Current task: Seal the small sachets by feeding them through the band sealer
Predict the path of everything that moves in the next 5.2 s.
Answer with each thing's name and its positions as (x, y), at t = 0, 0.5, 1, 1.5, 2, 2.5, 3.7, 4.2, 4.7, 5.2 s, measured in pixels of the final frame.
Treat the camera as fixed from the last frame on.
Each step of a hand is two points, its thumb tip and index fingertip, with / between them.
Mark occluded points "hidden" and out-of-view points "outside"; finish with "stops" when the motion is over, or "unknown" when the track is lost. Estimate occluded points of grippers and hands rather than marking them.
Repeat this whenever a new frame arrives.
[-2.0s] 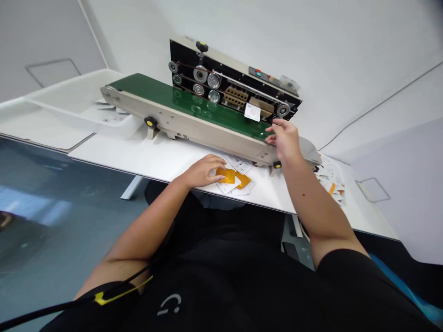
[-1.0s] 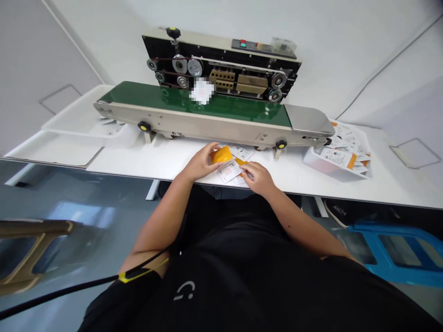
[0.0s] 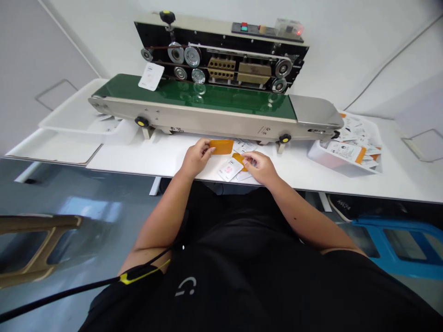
orange sachet: (221, 147) (231, 148) (218, 155) (217, 157) (213, 156) (208, 147) hidden (274, 80) (250, 76) (218, 73)
left hand: (213, 150)/(212, 147) (225, 166)/(224, 147) (219, 157)/(219, 155) (219, 157)/(218, 158) (219, 156)/(218, 156) (212, 153)/(208, 146) (212, 155)/(212, 149) (215, 158)/(215, 154) (217, 162)/(217, 158) (228, 185)/(233, 160)
right hand: (243, 162)/(240, 157) (234, 151)/(236, 153) (229, 155)/(228, 159) (223, 158)/(219, 162) (224, 155)/(221, 161) (216, 151)/(217, 152) unknown

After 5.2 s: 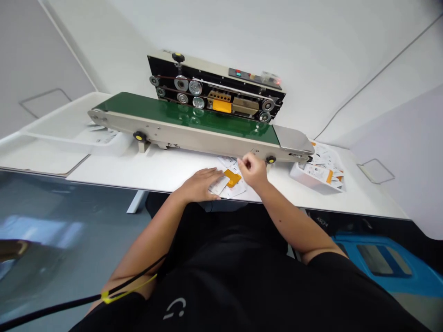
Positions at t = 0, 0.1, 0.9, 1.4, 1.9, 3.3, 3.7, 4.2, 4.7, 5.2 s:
white printed sachet: (219, 185) (220, 187) (201, 162) (221, 175) (214, 177) (209, 175) (212, 180) (214, 181) (217, 179) (217, 178)
orange sachet: (233, 178) (233, 178) (231, 181) (227, 185) stops
left hand: (221, 201)/(226, 177) (221, 201)/(227, 180) (198, 162)/(196, 163) (214, 184)/(219, 176) (213, 179)/(212, 176) (203, 172)/(201, 178) (208, 174)/(203, 177) (210, 175)/(204, 179) (209, 176)/(203, 180) (213, 180)/(208, 180)
right hand: (240, 159)/(247, 166) (235, 175)/(243, 181) (238, 178)/(244, 183) (228, 172)/(226, 172) (218, 175)/(215, 180) (215, 175)/(214, 176) (217, 177)/(214, 176) (220, 179)/(216, 178) (231, 172)/(231, 174) (224, 180)/(230, 185)

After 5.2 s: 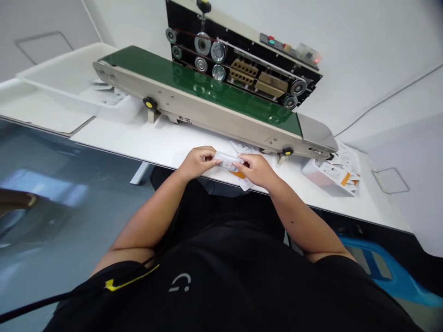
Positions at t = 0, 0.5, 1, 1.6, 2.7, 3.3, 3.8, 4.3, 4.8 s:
white printed sachet: (228, 161) (226, 162) (226, 163) (226, 161) (221, 163) (224, 156) (225, 158) (225, 165) (304, 103)
left hand: (223, 162)/(216, 162) (223, 162)/(217, 162) (223, 164)/(216, 165) (223, 162)/(218, 161) (223, 166)/(214, 167) (224, 164)/(221, 163) (224, 165)/(220, 164) (222, 161)/(216, 163) (218, 154)/(218, 152)
right hand: (234, 164)/(239, 170) (232, 167)/(232, 170) (230, 167)/(232, 172) (229, 167)/(232, 172) (223, 168)/(228, 175) (225, 162)/(228, 167) (226, 159)/(232, 167) (223, 166)/(226, 168) (305, 104)/(308, 110)

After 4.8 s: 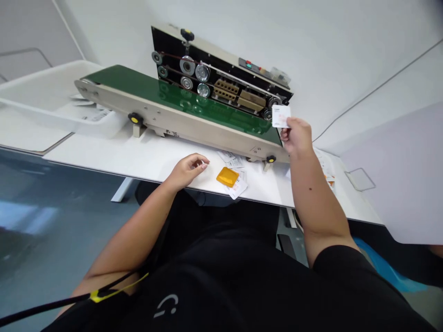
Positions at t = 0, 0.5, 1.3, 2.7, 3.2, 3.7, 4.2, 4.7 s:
white printed sachet: (281, 116) (276, 115) (247, 105) (247, 105) (247, 105) (247, 105) hidden hidden
orange sachet: (228, 177) (228, 177) (227, 178) (213, 167) (216, 172) (247, 139) (282, 118) (269, 113)
left hand: (207, 165)/(208, 163) (206, 165)/(207, 163) (221, 200)/(229, 176) (206, 166)/(202, 167) (211, 174)/(208, 173) (207, 168)/(207, 162) (206, 168)/(207, 165) (207, 169)/(207, 166)
right hand: (282, 117)/(285, 122) (277, 119)/(283, 119) (225, 186)/(225, 168) (226, 178)/(225, 168) (220, 167)/(219, 173) (251, 140)/(252, 145) (282, 124)/(287, 122) unknown

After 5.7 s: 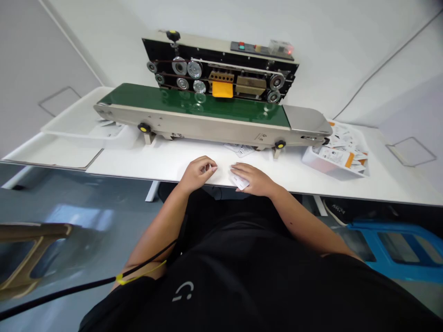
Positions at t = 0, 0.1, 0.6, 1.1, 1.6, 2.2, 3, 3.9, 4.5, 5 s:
white printed sachet: (239, 180) (242, 177) (260, 158) (275, 158) (261, 169) (263, 166) (280, 92) (234, 88) stops
white printed sachet: (247, 162) (247, 162) (247, 162) (247, 162) (247, 162) (247, 162) (247, 162) (247, 163) (223, 164) (211, 146)
white printed sachet: hidden hidden hidden hidden hidden hidden (244, 152) (244, 152) (244, 152) (235, 160)
left hand: (217, 167)/(216, 169) (218, 167)/(216, 168) (219, 168)/(218, 169) (220, 169)/(218, 170) (219, 169)/(217, 172) (218, 169)/(217, 172) (218, 170)/(218, 174) (219, 170)/(218, 168) (216, 166)/(213, 166) (209, 157)/(202, 159)
right hand: (236, 190)/(228, 170) (239, 184)/(230, 171) (258, 158)/(253, 150) (291, 147)/(266, 147) (258, 158)/(265, 160) (254, 158)/(248, 153) (277, 97)/(286, 90) (247, 170)/(245, 156) (235, 160)/(233, 147) (230, 170)/(235, 152)

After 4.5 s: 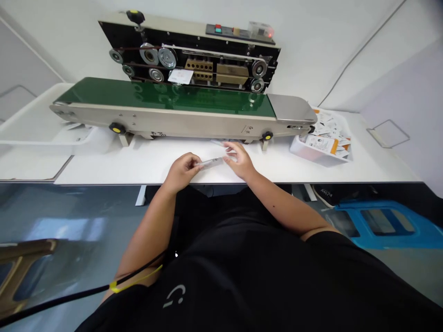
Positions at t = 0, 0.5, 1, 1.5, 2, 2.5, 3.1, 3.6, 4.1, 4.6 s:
white printed sachet: (211, 162) (194, 144) (194, 144) (196, 144) (196, 144) (195, 144) (195, 145) (198, 148) (200, 153) (206, 157)
white printed sachet: (229, 150) (222, 157) (244, 177) (253, 165) (250, 164) (278, 88) (260, 81) (230, 84) stops
left hand: (203, 165)/(200, 165) (194, 156)/(187, 159) (194, 157)/(187, 159) (195, 157)/(186, 159) (195, 157)/(187, 160) (194, 158)/(187, 160) (194, 158)/(188, 161) (196, 159)/(189, 161) (199, 163)/(194, 164) (203, 166)/(199, 168)
right hand: (222, 157)/(220, 143) (219, 167)/(222, 148) (249, 178)/(243, 178) (259, 158)/(260, 157) (257, 159)/(262, 153) (284, 80)/(285, 79) (271, 68)/(275, 68) (226, 141)/(225, 138) (210, 145)/(212, 148) (214, 151)/(211, 151)

